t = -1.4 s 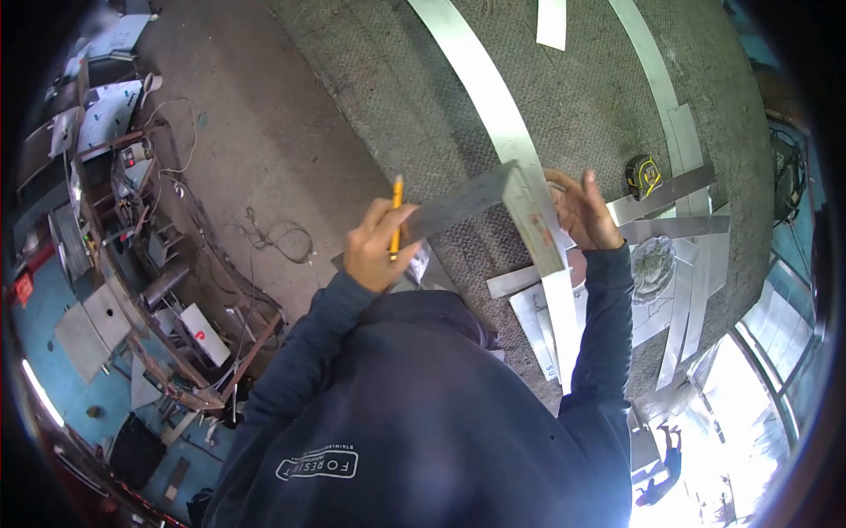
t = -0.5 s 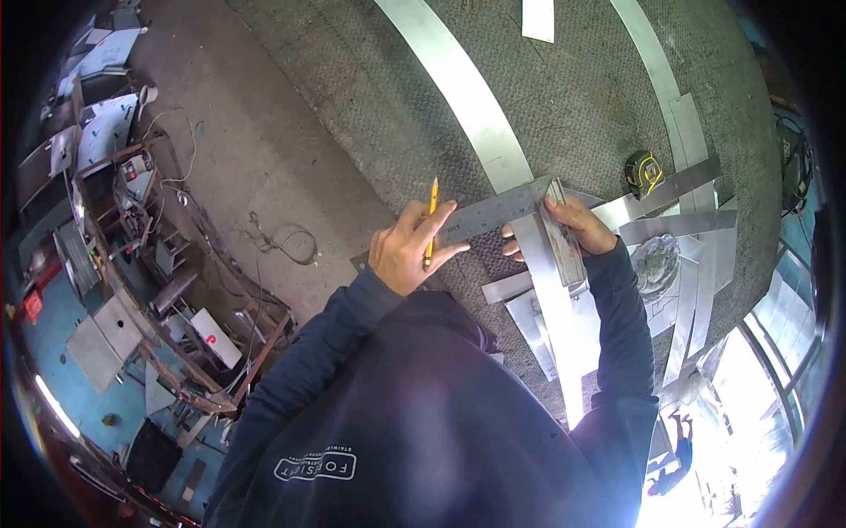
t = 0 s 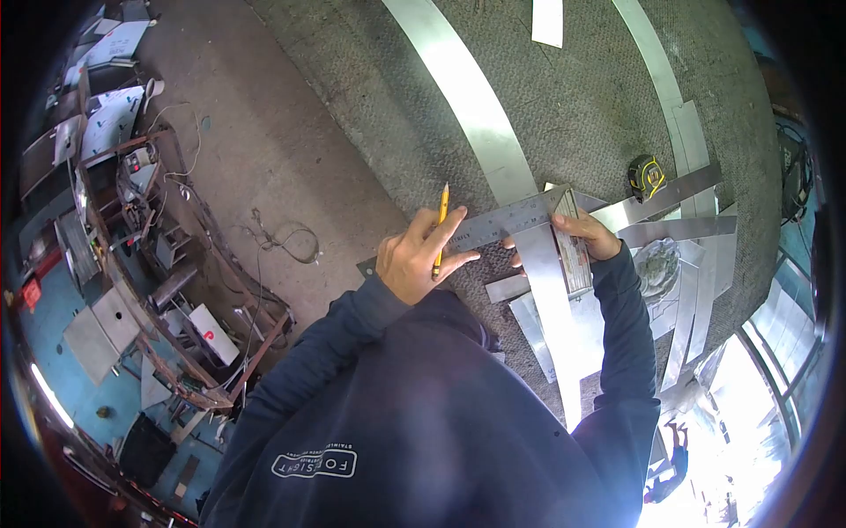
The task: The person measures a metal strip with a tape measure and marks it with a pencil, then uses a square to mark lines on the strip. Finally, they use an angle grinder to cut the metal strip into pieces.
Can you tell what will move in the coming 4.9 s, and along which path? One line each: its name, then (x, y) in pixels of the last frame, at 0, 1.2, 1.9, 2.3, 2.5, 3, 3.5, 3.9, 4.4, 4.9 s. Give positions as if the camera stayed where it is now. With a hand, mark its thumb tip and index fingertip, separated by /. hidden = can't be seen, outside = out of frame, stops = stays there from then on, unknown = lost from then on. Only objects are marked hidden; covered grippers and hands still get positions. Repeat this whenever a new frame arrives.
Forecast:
yellow pencil: (440, 228) (485, 216) (497, 219) (457, 236) (457, 229) (432, 225) (431, 219) (466, 204) (382, 231) (368, 169)
metal try square: (531, 211) (539, 219) (543, 221) (542, 231) (541, 229) (519, 214) (520, 211) (520, 212) (514, 224) (469, 154)
long metal strip: (473, 103) (475, 102) (474, 96) (462, 80) (448, 64) (456, 100) (473, 120) (468, 120) (464, 121) (436, 85)
left hand: (469, 252)/(461, 204) (498, 212)/(499, 198) (506, 221)/(511, 208) (470, 270)/(469, 230) (471, 267)/(470, 223) (449, 258)/(452, 210) (448, 255)/(449, 204) (477, 203)/(488, 180) (405, 259)/(405, 218) (375, 209)/(383, 162)
right hand: (557, 210)/(522, 213) (563, 217)/(524, 217) (562, 222)/(526, 223) (566, 231)/(531, 230) (592, 229)/(534, 236) (572, 213)/(516, 216) (550, 212)/(517, 213) (546, 212)/(515, 213) (547, 226)/(510, 224) (553, 132)/(481, 164)

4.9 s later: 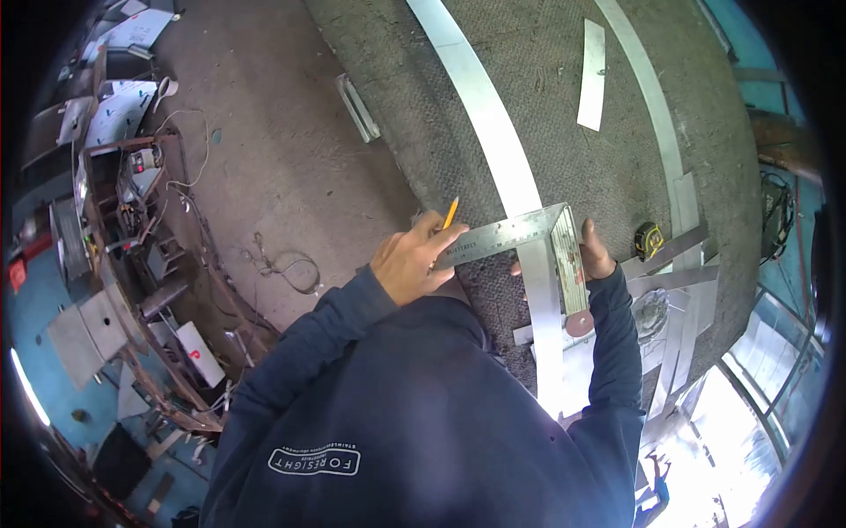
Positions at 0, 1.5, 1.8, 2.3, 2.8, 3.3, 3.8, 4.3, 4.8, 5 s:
yellow pencil: (446, 227) (296, 32) (367, 38) (358, 37) (343, 12) (372, 4) outside (321, 11) (216, 48) (159, 77)
metal try square: (533, 226) outside (447, 28) (438, 17) (435, 14) (438, 12) (438, 12) (441, 27) outside (186, 24)
long metal strip: (506, 158) (442, 31) (438, 35) (430, 20) (429, 20) (432, 19) (435, 18) (439, 24) (417, 12) (417, 12)
left hand: (446, 263)/(463, 223) (309, 48)/(309, 18) (360, 64)/(378, 26) (355, 63)/(373, 22) (354, 27)/outside (369, 7)/outside outside (331, 27)/(336, 17) (226, 65)/(220, 51) (170, 87)/(165, 80)
right hand: (597, 214)/(534, 232) (454, 32)/(462, 42) (513, 11)/(466, 47) (454, 1)/(424, 26) (456, 1)/(424, 23) outside/(425, 20) (455, 2)/(428, 21) (465, 16)/(434, 34) outside outside

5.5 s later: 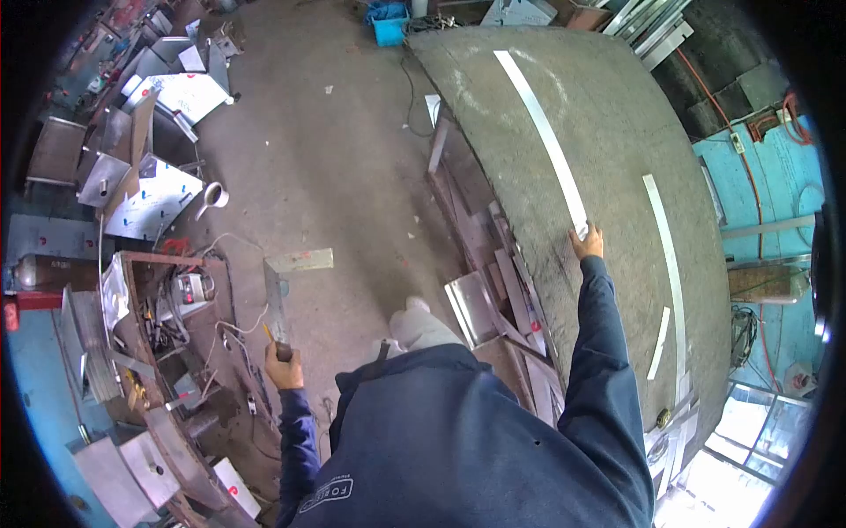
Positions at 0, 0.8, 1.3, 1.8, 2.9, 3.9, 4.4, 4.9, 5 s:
yellow pencil: (270, 335) (333, 127) (385, 94) (434, 109) (460, 84) (469, 88) (413, 85) (475, 79) (478, 90)
metal try square: (276, 277) (360, 92) (430, 76) (502, 109) (495, 105) (497, 104) (531, 121) (500, 148) (492, 151)
long metal strip: (583, 231) (580, 255) (563, 212) (528, 194) (524, 193) (527, 201) (556, 209) (580, 241) (580, 241)
left hand: (293, 348)/(284, 343) (347, 150)/(341, 140) (391, 120)/(385, 104) (431, 133)/(434, 116) (448, 92)/(453, 83) (454, 97)/(467, 87) (406, 93)/(418, 88) (470, 99)/(483, 91) (466, 112)/(486, 101)
right hand: (569, 228)/(588, 217) (568, 221)/(581, 213) (550, 135)/(533, 145) (541, 106)/(497, 122) (506, 102)/(485, 118) (505, 102)/(489, 115) (547, 117)/(542, 140) (502, 154)/(488, 164) (488, 157)/(472, 167)

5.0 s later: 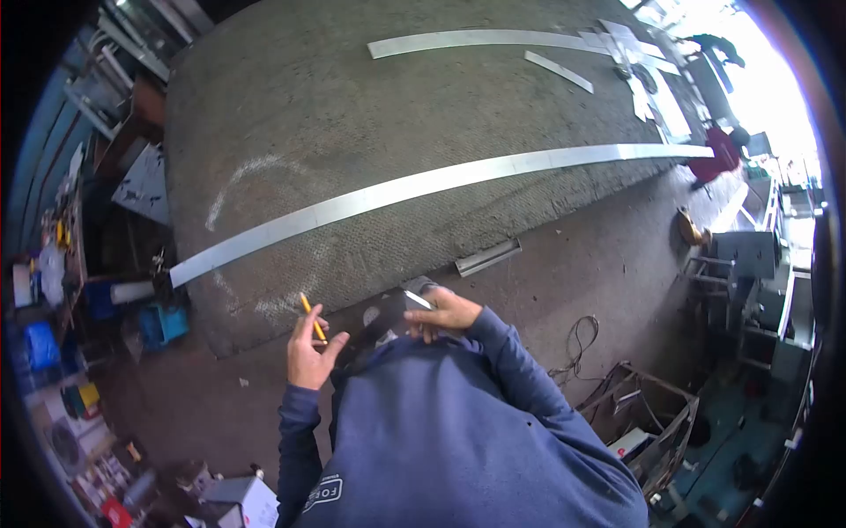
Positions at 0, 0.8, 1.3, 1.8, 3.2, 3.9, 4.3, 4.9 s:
yellow pencil: (313, 318) (419, 369) (563, 378) (610, 201) (586, 118) stops
metal try square: (395, 304) (512, 387) (596, 397) (629, 209) (612, 122) stops
bunch of short metal strips: (641, 77) (641, 77) (641, 77) (641, 77) (641, 77) (642, 75) (659, 74) (547, 84)
left hand: (347, 333)/(322, 303) (440, 386)/(427, 360) (561, 402)/(576, 372) (610, 221)/(615, 205) (643, 107)/(629, 87) (664, 111)/(648, 102) (683, 110)/(667, 101) (676, 268)/(673, 284)
right hand: (408, 312)/(415, 325) (527, 382)/(516, 395) (600, 394)/(586, 400) (648, 366)/(644, 360) (695, 145)/(689, 142) (645, 84)/(637, 89) (662, 93)/(654, 89) (577, 83)/(561, 73)

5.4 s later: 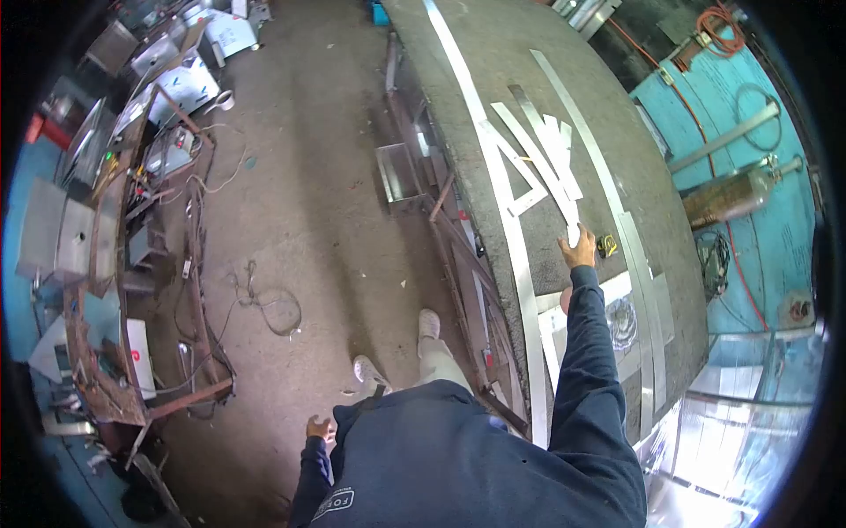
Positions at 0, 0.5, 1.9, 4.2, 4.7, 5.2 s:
bunch of short metal strips: (549, 165) (542, 157) (540, 147) (521, 91) stops
left hand: (327, 414)/(315, 408) (312, 290)/(303, 283) (542, 154)/(537, 172) (289, 299)/(289, 298) (268, 456)/(267, 453) (183, 436)/(184, 434)
right hand: (558, 236)/(580, 219) (547, 190)/(577, 175) (543, 197)/(559, 189) (573, 239)/(591, 229) (252, 213)/(242, 202) (169, 283)/(168, 279)

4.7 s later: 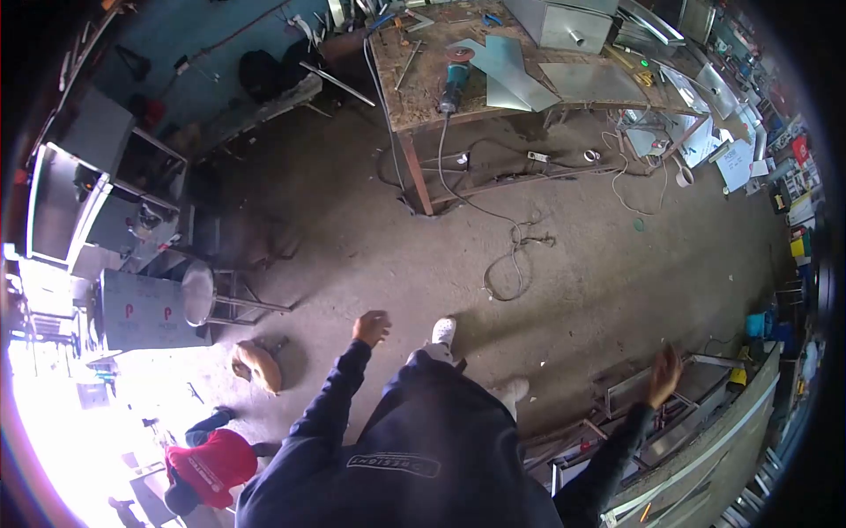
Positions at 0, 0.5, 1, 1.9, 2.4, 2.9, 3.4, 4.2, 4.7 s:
long metal strip: (674, 479) (674, 479) (674, 479) (674, 479) (674, 479) (674, 479) (587, 497) (590, 482) hidden
teal angle grinder: (453, 82) (453, 82) (454, 83) (567, 204) (589, 416) (578, 517) outside outside outside
left hand: (388, 314)/(390, 309) (399, 199)/(398, 196) (460, 91)/(459, 92) (580, 187)/(574, 216) (606, 407)/(585, 414) (591, 512)/(573, 506) outside outside outside
right hand: (661, 355)/(670, 345) (603, 234)/(605, 228) (598, 232)/(602, 226) (463, 390)/(470, 395) (429, 478)/(431, 487) outside outside outside unknown

